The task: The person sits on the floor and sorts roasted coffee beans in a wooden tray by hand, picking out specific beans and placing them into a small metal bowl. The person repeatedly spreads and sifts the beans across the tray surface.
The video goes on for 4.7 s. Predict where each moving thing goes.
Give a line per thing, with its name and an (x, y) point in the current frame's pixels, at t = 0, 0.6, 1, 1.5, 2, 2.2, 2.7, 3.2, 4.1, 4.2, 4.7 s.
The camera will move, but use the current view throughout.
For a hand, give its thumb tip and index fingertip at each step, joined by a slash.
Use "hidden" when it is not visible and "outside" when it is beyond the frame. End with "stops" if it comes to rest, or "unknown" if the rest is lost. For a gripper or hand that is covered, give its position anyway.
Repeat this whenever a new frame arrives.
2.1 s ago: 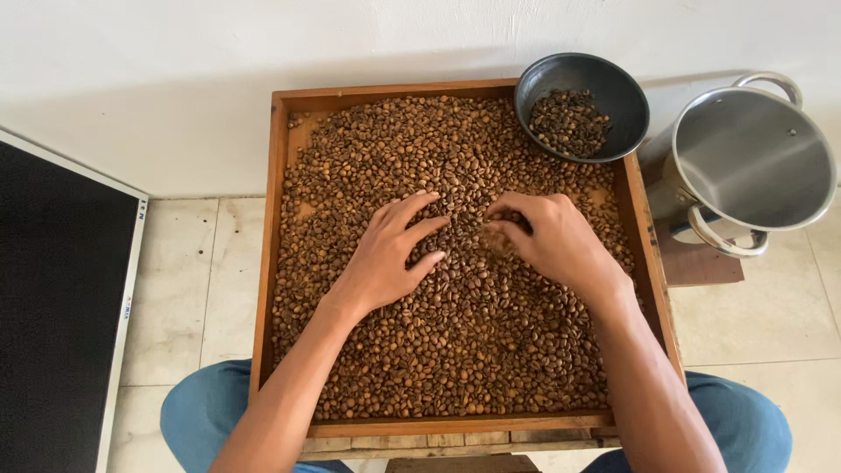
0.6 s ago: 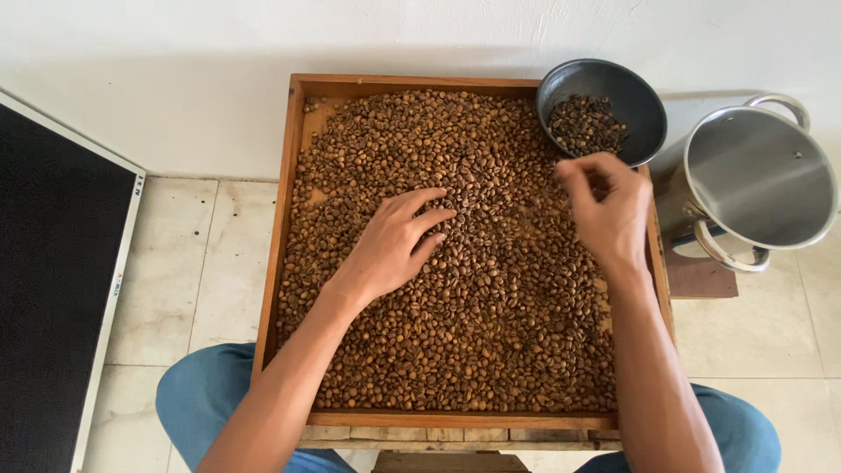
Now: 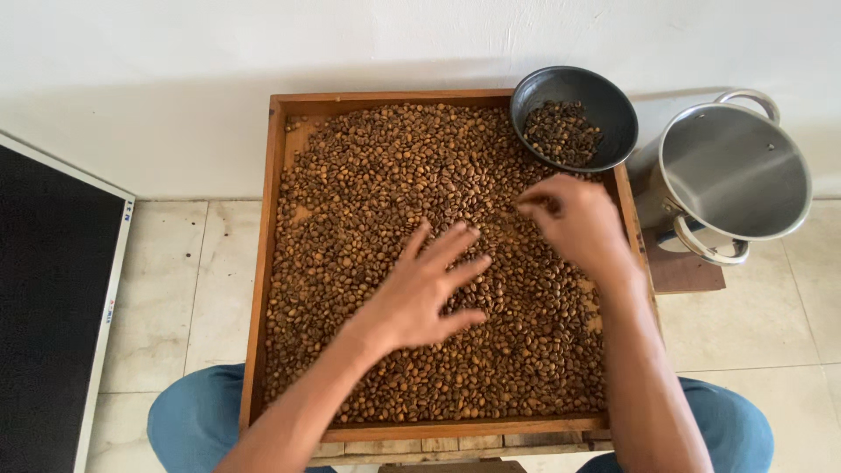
left hand: (491, 321)/(492, 264) (420, 247)/(434, 232) (415, 236)/(425, 215) (446, 279)/(428, 219) (411, 263)/(417, 207) (415, 261)/(420, 208) (415, 264)/(420, 208) (434, 269)/(417, 196) (416, 289)/(431, 215) (416, 291)/(431, 216) (439, 285)/(427, 200)
right hand: (525, 205)/(520, 198) (507, 224)/(506, 218) (426, 320)/(436, 237) (488, 234)/(479, 219) (436, 297)/(431, 287) (430, 332)/(420, 307) (427, 328)/(410, 312) (520, 185)/(511, 174) (441, 315)/(434, 308) (438, 318)/(431, 309) (490, 211)/(489, 200)

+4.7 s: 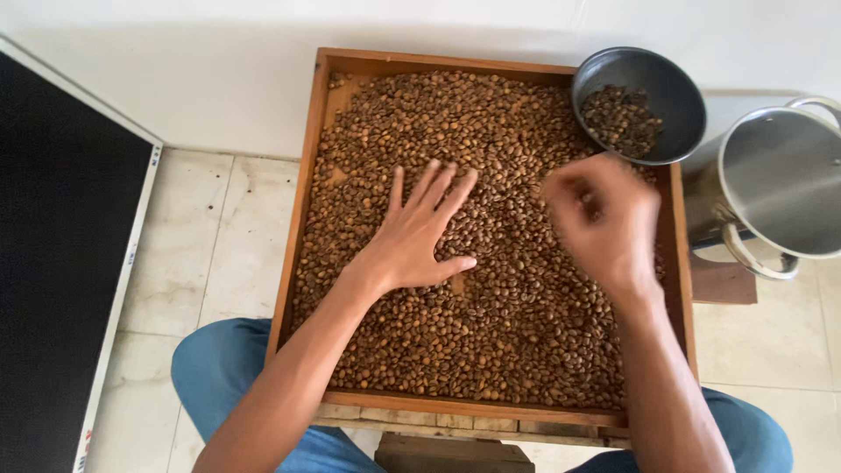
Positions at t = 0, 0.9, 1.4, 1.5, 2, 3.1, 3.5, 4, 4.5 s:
pile of roasted coffee beans: (473, 239) (478, 237) (481, 238) (481, 237) (482, 235) (497, 239) (495, 236) (487, 237) (487, 235)
left hand: (479, 261)/(478, 172) (505, 258)/(525, 210) (458, 201)/(481, 164) (451, 196)/(480, 153) (436, 173)/(433, 143) (473, 196)/(466, 158) (467, 192)/(467, 159) (431, 162)/(453, 150) (444, 173)/(455, 148)
right hand: (549, 190)/(550, 178) (610, 153)/(602, 146) (558, 206)/(557, 191) (549, 212)/(546, 197) (541, 211)/(542, 198) (431, 311)/(423, 274) (486, 260)/(470, 245) (539, 214)/(528, 200) (525, 218)/(514, 209)

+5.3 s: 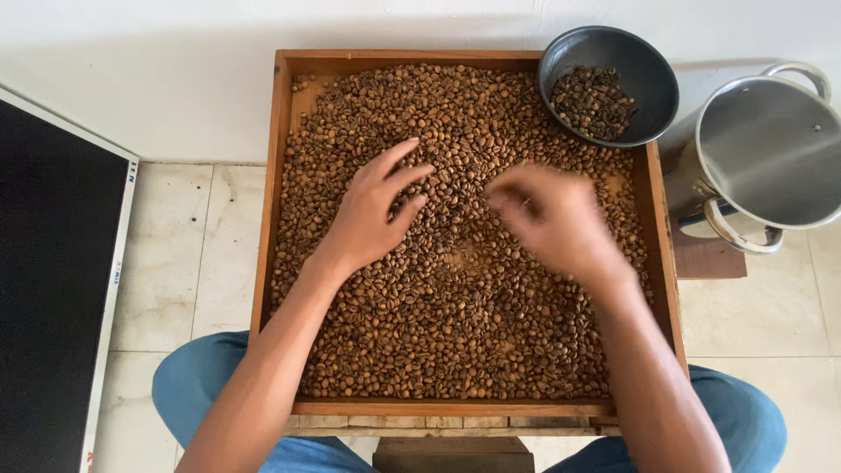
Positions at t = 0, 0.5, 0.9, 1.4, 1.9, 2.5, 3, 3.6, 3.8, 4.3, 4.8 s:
left hand: (425, 200)/(433, 169) (547, 386)/(587, 308) (495, 260)/(500, 205) (455, 207)/(444, 155) (438, 201)/(422, 148) (438, 202)/(419, 147) (434, 202)/(419, 145) (477, 248)/(449, 151) (489, 277)/(478, 180) (485, 269)/(481, 185) (486, 268)/(480, 187)
right hand: (504, 202)/(486, 192) (592, 134)/(591, 112) (560, 166)/(551, 157) (504, 230)/(525, 185) (483, 242)/(475, 213) (474, 298)/(470, 293) (575, 140)/(587, 134) (569, 172)/(574, 172) (566, 207)/(561, 194) (542, 218)/(538, 207) (534, 228)/(531, 224)

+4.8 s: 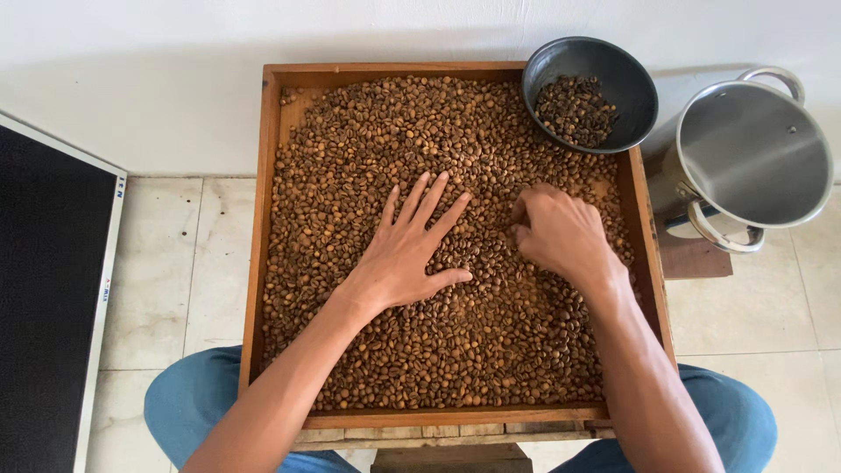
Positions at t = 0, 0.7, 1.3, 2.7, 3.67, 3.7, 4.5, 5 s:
left hand: (477, 276)/(468, 196) (512, 353)/(530, 263) (488, 294)/(506, 248) (421, 205)/(403, 153) stops
right hand: (522, 234)/(520, 230) (601, 126)/(588, 112) (541, 160)/(524, 157) (455, 252)/(447, 231) (472, 194)/(468, 193) (472, 192)/(468, 190) (498, 178)/(486, 170) (455, 216)/(456, 205)

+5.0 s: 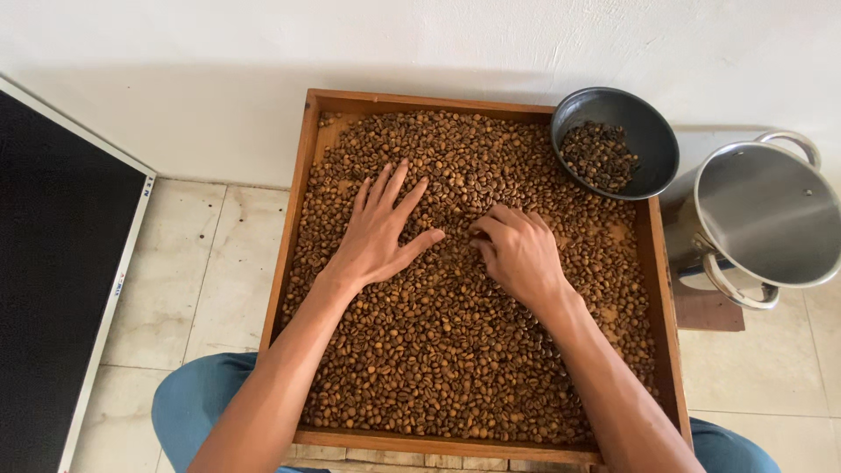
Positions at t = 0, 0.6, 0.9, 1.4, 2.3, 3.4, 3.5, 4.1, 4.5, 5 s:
pile of roasted coffee beans: (468, 276) (465, 276) (462, 275) (465, 274) (465, 276) (485, 295) (483, 297) (474, 287) (471, 275) (469, 278)
left hand: (447, 233)/(427, 182) (448, 234)/(429, 182) (457, 253)/(430, 177) (493, 345)/(495, 220) (451, 245)/(456, 202) (441, 363)/(434, 284) (435, 391)/(432, 301) (489, 323)/(481, 238) (439, 248)/(463, 183) (442, 247)/(461, 217)
right hand: (476, 246)/(478, 235) (538, 198)/(537, 191) (588, 179)/(589, 155) (517, 265)/(498, 257) (539, 242)/(533, 240) (452, 386)/(459, 334) (473, 400)/(476, 340) (444, 350)/(464, 251) (493, 273)/(507, 207) (560, 252)/(545, 232)

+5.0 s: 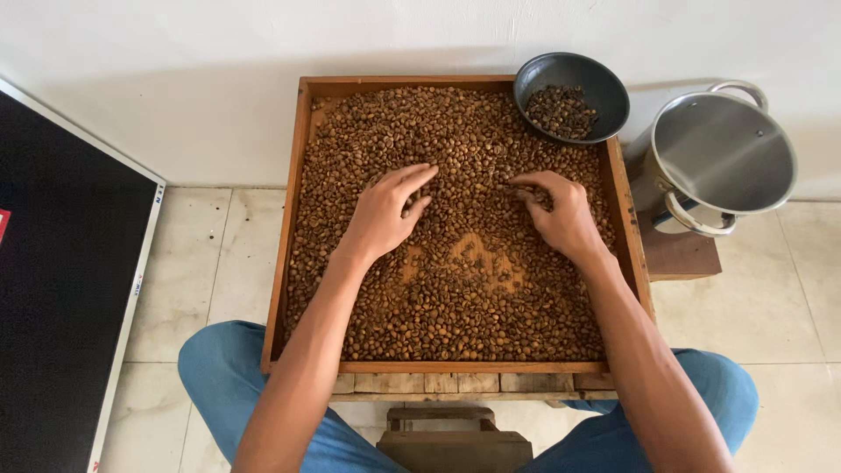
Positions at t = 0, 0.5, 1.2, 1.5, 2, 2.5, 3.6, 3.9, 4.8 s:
left hand: (425, 198)/(439, 170) (455, 222)/(472, 162) (389, 238)/(362, 181) (405, 292)/(369, 207) (534, 246)/(504, 185) (487, 220)/(500, 196) (397, 261)/(398, 258) (429, 222)/(432, 193) (405, 206)/(394, 162)
right hand: (528, 192)/(513, 175) (516, 191)/(502, 171) (503, 193)/(492, 179) (493, 205)/(485, 178) (519, 187)/(514, 164) (524, 192)/(513, 177) (510, 194)/(505, 179) (510, 195)/(507, 181) (381, 313)/(386, 269)

